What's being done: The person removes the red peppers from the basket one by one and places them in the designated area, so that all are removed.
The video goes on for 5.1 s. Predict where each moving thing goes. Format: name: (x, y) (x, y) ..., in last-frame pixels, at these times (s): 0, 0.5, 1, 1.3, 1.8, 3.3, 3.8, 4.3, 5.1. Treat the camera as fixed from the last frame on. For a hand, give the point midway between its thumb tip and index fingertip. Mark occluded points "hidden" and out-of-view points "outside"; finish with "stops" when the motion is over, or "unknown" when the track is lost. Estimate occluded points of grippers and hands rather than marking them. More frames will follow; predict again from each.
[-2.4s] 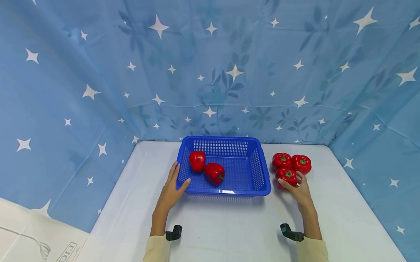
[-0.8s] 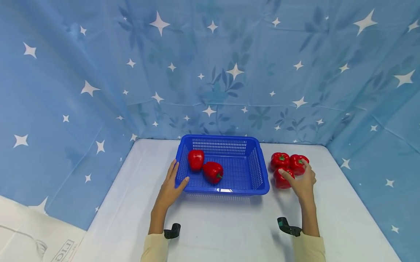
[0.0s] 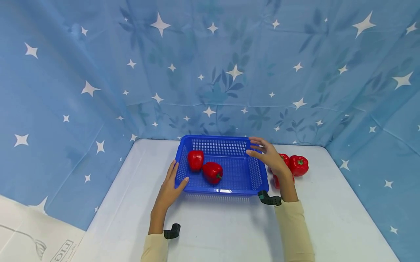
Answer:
red bell pepper: (213, 172) (213, 172) (213, 172) (213, 172) (212, 172) (215, 169) (215, 167) (217, 163) (225, 158)
right hand: (253, 145) (232, 147) (221, 156) (216, 160) (213, 164) (215, 165) (215, 163) (217, 160) (226, 155)

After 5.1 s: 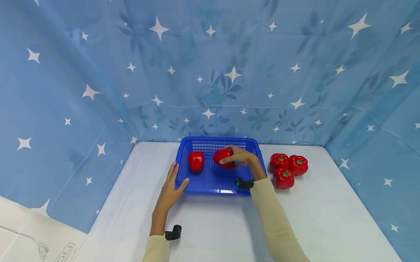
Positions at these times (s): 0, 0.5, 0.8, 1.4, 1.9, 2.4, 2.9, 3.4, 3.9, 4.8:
red bell pepper: (225, 159) (231, 157) (233, 157) (238, 155) (247, 149) (271, 148) (301, 157) (314, 172) (307, 180) (304, 180)
right hand: (226, 156) (232, 156) (235, 157) (243, 152) (252, 145) (278, 143) (307, 152) (319, 168) (312, 175) (309, 175)

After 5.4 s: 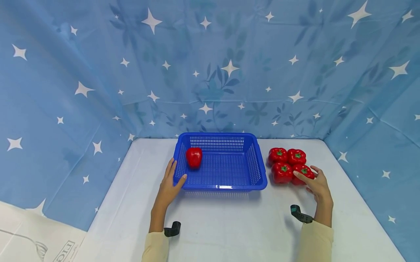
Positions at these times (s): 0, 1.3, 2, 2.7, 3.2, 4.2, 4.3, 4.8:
right hand: (310, 170) (268, 137) (221, 141) (205, 153) stops

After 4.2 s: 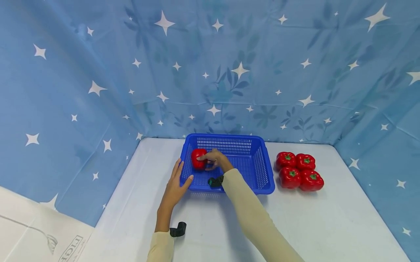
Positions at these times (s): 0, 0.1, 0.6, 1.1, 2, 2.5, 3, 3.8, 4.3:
red bell pepper: (199, 159) (199, 159) (202, 155) (206, 153) (213, 145) (225, 141) (244, 144) (281, 165) (298, 178)
right hand: (207, 156) (207, 156) (208, 154) (212, 151) (217, 141) (231, 136) (252, 142) (289, 164) (307, 178)

